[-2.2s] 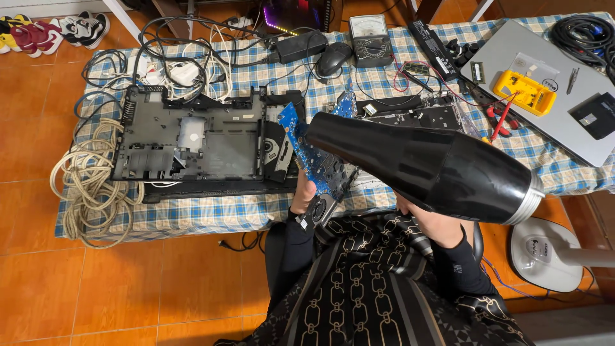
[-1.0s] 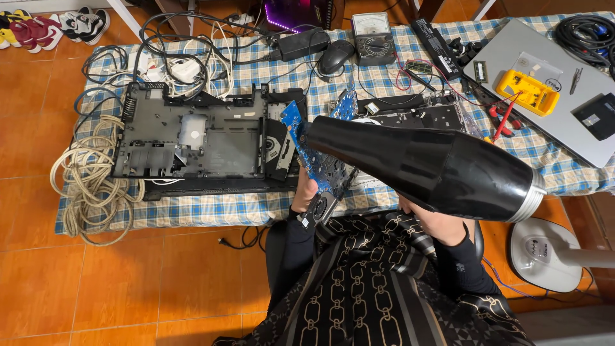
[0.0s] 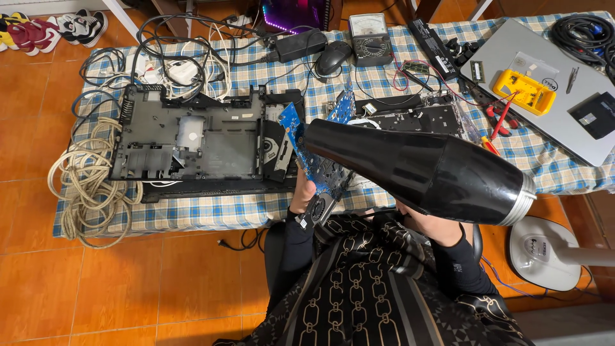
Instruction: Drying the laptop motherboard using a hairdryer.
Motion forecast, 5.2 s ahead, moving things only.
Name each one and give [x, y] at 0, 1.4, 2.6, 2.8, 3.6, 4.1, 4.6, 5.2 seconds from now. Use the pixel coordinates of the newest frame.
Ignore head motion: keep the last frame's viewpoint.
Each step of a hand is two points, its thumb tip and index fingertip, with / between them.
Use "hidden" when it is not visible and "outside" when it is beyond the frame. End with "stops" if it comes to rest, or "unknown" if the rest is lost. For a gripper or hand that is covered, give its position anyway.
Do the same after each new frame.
blue laptop motherboard with fan: [321, 167] [320, 168] [316, 166] [314, 166] [294, 144] [288, 141] stops
black hairdryer: [428, 172] [426, 173] [419, 172] [424, 170] [414, 179] [410, 180] [404, 182] [400, 181]
left hand: [310, 183]/[312, 148] [309, 183]/[313, 149] [305, 183]/[309, 152] [304, 183]/[307, 149] [299, 181]/[309, 149] [286, 181]/[308, 131] [278, 178]/[302, 132] [282, 176]/[305, 129]
right hand: [406, 203]/[387, 185] [401, 199]/[390, 191] [393, 197]/[393, 193] [398, 192]/[387, 182] [397, 204]/[395, 198] [399, 205]/[393, 198] [400, 213]/[393, 203] [399, 212]/[386, 200]

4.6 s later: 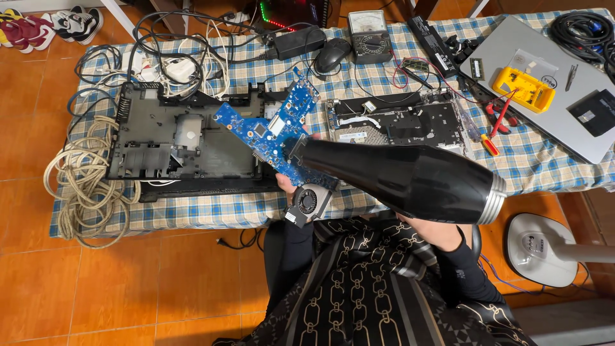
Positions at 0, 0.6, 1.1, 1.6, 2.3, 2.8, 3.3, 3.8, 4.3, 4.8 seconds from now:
black hairdryer: [406, 179] [401, 178] [415, 171] [414, 177] [412, 179] [412, 180] [412, 182] [411, 183] [408, 187] [404, 195]
right hand: [401, 210]/[394, 201] [400, 209]/[387, 198] [398, 199]/[392, 187] [405, 202]/[391, 186] [405, 209]/[390, 195] [408, 210]/[392, 194] [408, 212]/[393, 198] [410, 214]/[396, 199] [406, 215]/[397, 202] [404, 223]/[397, 211]

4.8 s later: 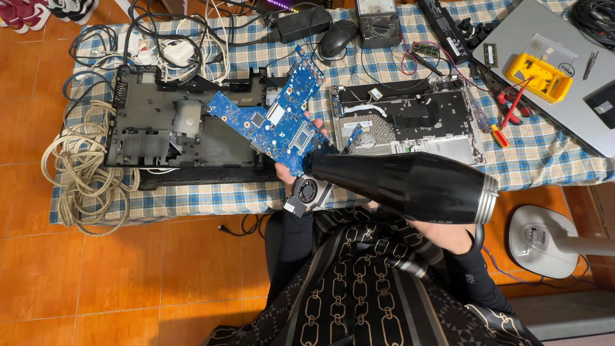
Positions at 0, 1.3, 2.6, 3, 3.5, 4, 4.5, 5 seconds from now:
blue laptop motherboard with fan: [281, 131] [269, 129] stops
black hairdryer: [408, 185] [423, 192] [443, 158] stops
left hand: [277, 163]/[299, 115] [269, 165]/[284, 111] [251, 174]/[281, 113] [252, 173]/[280, 114] [254, 172]/[283, 112] [256, 172]/[285, 113] [257, 171]/[276, 114] [260, 171]/[283, 114]
right hand: [407, 214]/[400, 201] [424, 219]/[427, 194] [425, 184]/[422, 176] [422, 184]/[423, 178] [424, 181]/[425, 174] [424, 182]/[426, 177] [423, 182]/[422, 176] [421, 182]/[421, 174]

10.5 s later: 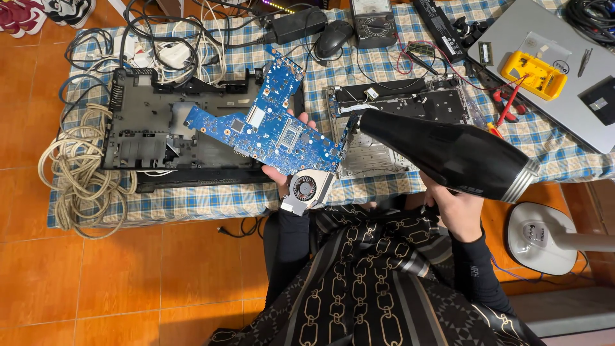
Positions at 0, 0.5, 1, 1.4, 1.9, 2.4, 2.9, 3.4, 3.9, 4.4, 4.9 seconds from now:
black hairdryer: [450, 155] [447, 156] [449, 156] [448, 157] [447, 157] [445, 156] [445, 157] [443, 157] [450, 154] [435, 165] [406, 161]
left hand: [263, 169]/[286, 115] [264, 169]/[287, 114] [264, 169]/[286, 115] [264, 169]/[286, 115] [265, 170]/[287, 115] [265, 170]/[288, 115] [265, 170]/[288, 115] [266, 170]/[288, 115] [264, 171]/[289, 115] [259, 168]/[284, 114] [267, 165]/[297, 124]
right hand: [424, 178]/[424, 172] [422, 178]/[424, 175] [424, 179]/[426, 173] [424, 179]/[425, 173] [424, 179]/[426, 176] [420, 180]/[422, 174] [422, 181]/[422, 174] [420, 181]/[422, 175] [426, 176]/[427, 173] [415, 190]/[414, 180] [399, 190]/[385, 175]

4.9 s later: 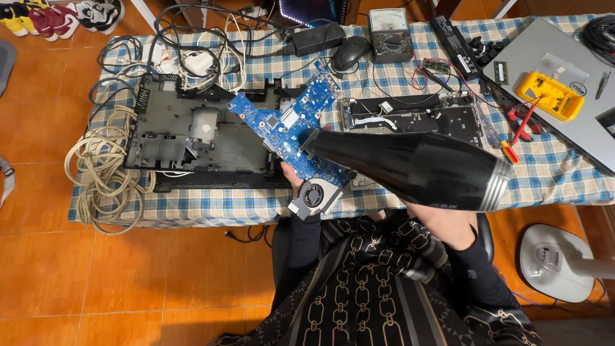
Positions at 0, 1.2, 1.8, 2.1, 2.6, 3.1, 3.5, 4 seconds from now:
blue laptop motherboard with fan: [294, 136] [323, 149] [323, 139] [320, 142] [324, 142] [326, 142] stops
black hairdryer: [418, 167] [422, 139] [445, 143] [456, 136] [474, 132] [478, 130] [479, 133] [472, 135]
left hand: [280, 165]/[311, 127] [312, 169]/[333, 141] [310, 167]/[339, 135] [306, 169]/[331, 127] [310, 170]/[334, 129] [312, 172]/[335, 129] stops
right hand: [409, 196]/[396, 180] [387, 167]/[388, 158] [418, 175]/[418, 165] [427, 164]/[429, 164] [438, 157]/[440, 160] [442, 156]/[446, 160] [443, 158]/[444, 161] [437, 164]/[439, 164]

